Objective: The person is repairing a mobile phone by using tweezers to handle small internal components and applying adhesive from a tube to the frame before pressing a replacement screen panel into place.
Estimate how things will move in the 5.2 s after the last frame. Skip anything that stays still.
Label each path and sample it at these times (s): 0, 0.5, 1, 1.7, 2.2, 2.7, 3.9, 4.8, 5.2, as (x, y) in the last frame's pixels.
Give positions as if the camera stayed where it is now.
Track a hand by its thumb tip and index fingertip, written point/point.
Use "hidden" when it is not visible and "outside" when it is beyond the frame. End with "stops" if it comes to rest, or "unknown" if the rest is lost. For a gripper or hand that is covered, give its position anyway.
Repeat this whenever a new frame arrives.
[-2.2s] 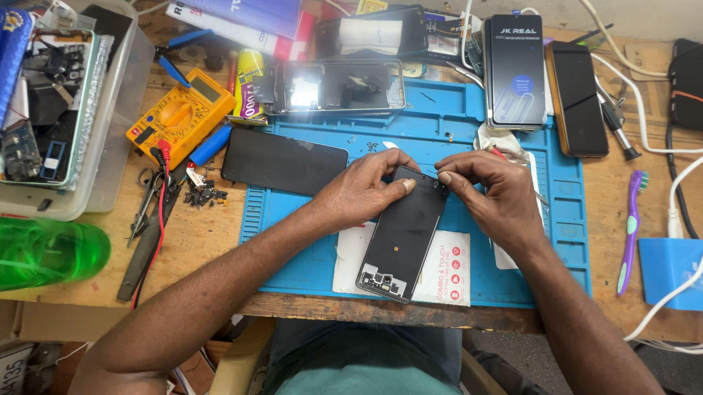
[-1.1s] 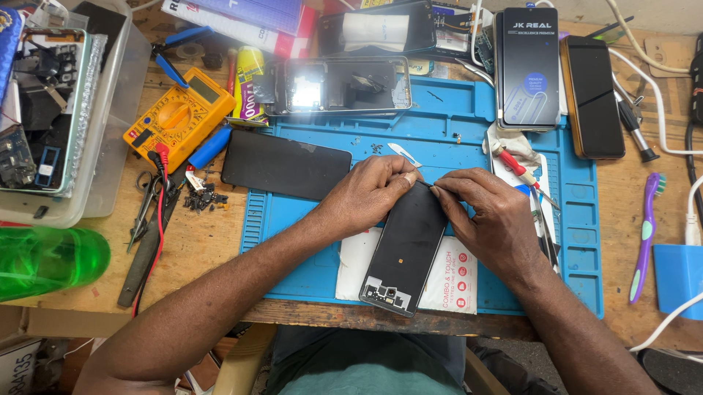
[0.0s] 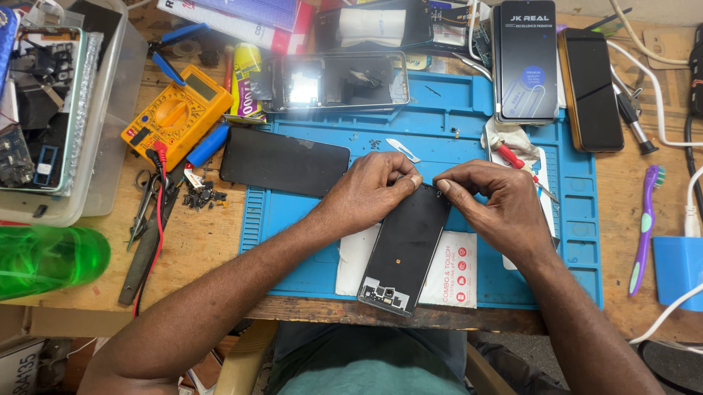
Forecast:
black replacement screen panel with flex connector: (404, 248) (404, 249) (404, 250) (402, 250) (402, 249) (402, 250) (401, 253) (419, 217) (428, 189)
left hand: (420, 181)/(413, 186) (415, 168)/(409, 189) (422, 172)/(413, 182) (416, 167)/(410, 175) (410, 176)/(410, 167) (411, 179)/(409, 171) (415, 184)/(409, 168) (436, 147)/(430, 133) (435, 115)/(436, 118)
right hand: (446, 189)/(441, 184) (443, 191)/(441, 184) (442, 191)/(441, 184) (442, 194)/(440, 187) (441, 197)/(441, 189) (439, 198)/(441, 191) (441, 195)/(440, 193) (462, 156)/(459, 149) (459, 122)/(453, 119)

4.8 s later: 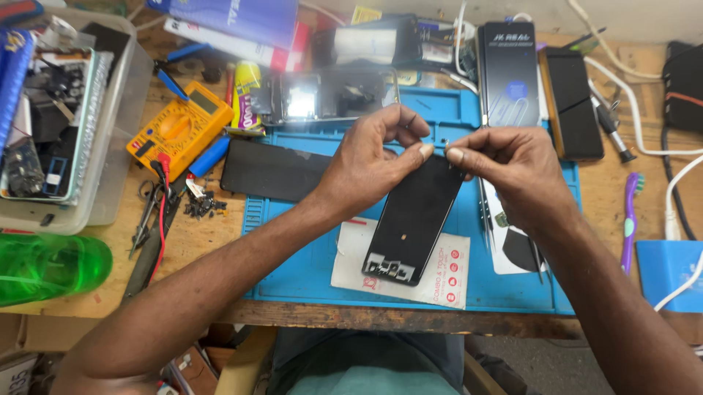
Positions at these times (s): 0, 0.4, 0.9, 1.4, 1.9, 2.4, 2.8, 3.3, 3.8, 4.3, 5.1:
black replacement screen panel with flex connector: (413, 218) (423, 191) (419, 198) (417, 202) (417, 203) (417, 204) (417, 204) (416, 206) (414, 205) (414, 208) (415, 212)
left hand: (427, 150)/(422, 136) (427, 119)/(428, 122) (422, 128)/(423, 133) (421, 134)/(420, 140) (420, 134)/(418, 140) (418, 132)/(417, 138) (419, 133)/(417, 139) (421, 135)/(418, 141) (419, 136)/(415, 142) stops
right hand: (454, 159)/(451, 152) (450, 125)/(445, 123) (440, 135)/(437, 134) (435, 142)/(432, 139) (435, 142)/(431, 138) (438, 146)/(436, 141) (437, 146)/(436, 143) (435, 148)/(433, 144) (437, 147)/(435, 141) (436, 149)/(434, 145) (433, 149)/(432, 148)

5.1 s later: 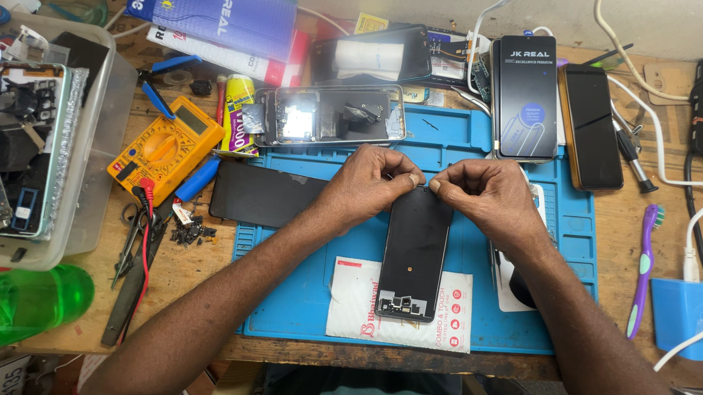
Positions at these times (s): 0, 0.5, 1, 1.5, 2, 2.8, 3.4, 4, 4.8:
left hand: (420, 180)/(420, 185) (421, 183)/(419, 183) (410, 186)/(419, 184) (416, 186)/(419, 186) (412, 185)/(417, 184) (415, 187)/(420, 187) (414, 190)/(419, 188) (406, 187)/(420, 187) (412, 187)/(418, 183)

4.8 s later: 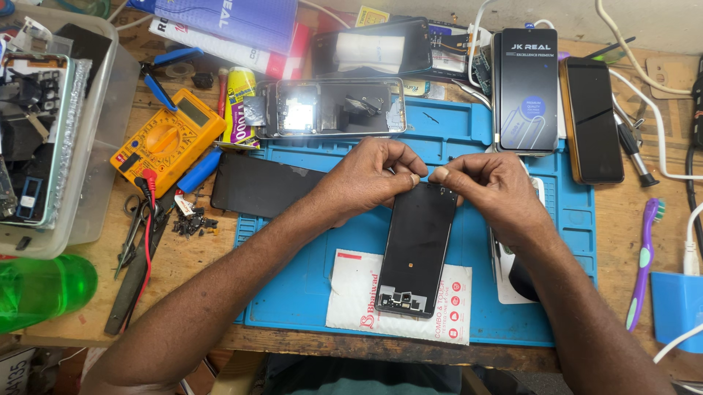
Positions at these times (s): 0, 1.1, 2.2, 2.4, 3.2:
black replacement screen panel with flex connector: (416, 250) (415, 248) (415, 247) (415, 246) (368, 234)
right hand: (435, 178)/(435, 184) (444, 182)/(442, 180) (443, 183)/(443, 182) (455, 176)/(457, 171) (466, 220)/(464, 208)

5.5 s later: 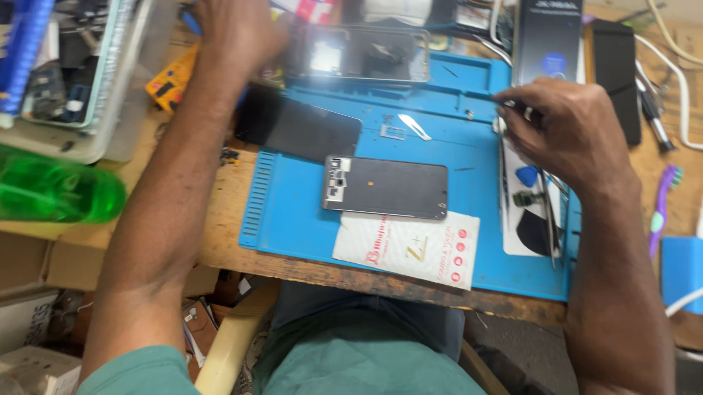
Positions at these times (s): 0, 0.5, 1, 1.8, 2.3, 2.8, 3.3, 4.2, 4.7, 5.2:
black replacement screen panel with flex connector: (384, 188) (384, 188) (384, 188) (384, 188) (384, 188) (384, 188) (384, 188) (402, 181) stops
yellow T7000 adhesive tube: hidden hidden (462, 39) (531, 84) (551, 89) (543, 79) (540, 157) (536, 244) (538, 211) (524, 192)
small blue adhesive cap: hidden hidden hidden (450, 82) (455, 96) (455, 87) (428, 53) hidden hidden hidden
right hand: (500, 108)/(498, 100) (502, 109)/(503, 100) (471, 128)/(512, 72) (540, 84)/(520, 86) (545, 88)/(554, 71) (584, 85)/(550, 75) (635, 109)/(639, 103) (528, 236)/(535, 231) (538, 204)/(541, 203) (521, 191)/(521, 192)

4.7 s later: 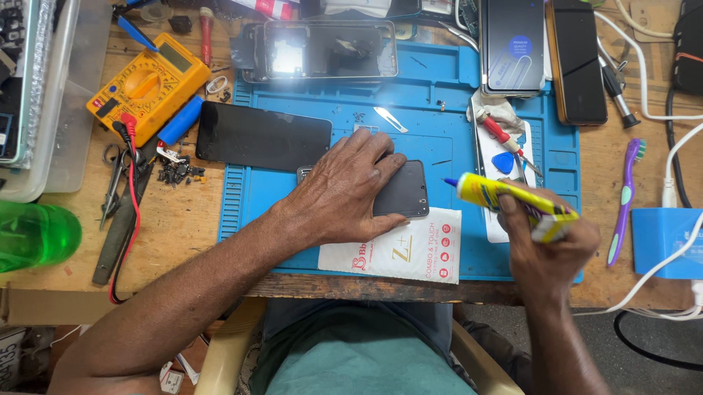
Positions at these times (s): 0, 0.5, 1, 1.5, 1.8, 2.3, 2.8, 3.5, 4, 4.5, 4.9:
yellow T7000 adhesive tube: (512, 203) (497, 184) (492, 186) (491, 185) (492, 186) (497, 185) (485, 190) (485, 188) (508, 180) (613, 202) (503, 227)
left hand: (401, 226)/(397, 163) (400, 225)/(396, 164) (400, 226)/(395, 164) (400, 226)/(395, 166) (400, 226)/(395, 166) (401, 226)/(394, 165) (400, 226)/(392, 166) (400, 224)/(391, 170) (401, 225)/(393, 167) (403, 228)/(410, 150) (400, 223)/(400, 157)
right hand: (510, 195)/(512, 194) (492, 182)/(493, 183) (486, 186)/(489, 189) (486, 186)/(489, 187) (486, 186)/(489, 187) (491, 185)/(493, 185) (478, 189)/(482, 181) (477, 187)/(480, 179) (504, 178)/(507, 181) (606, 197)/(630, 203) (495, 222)/(500, 218)

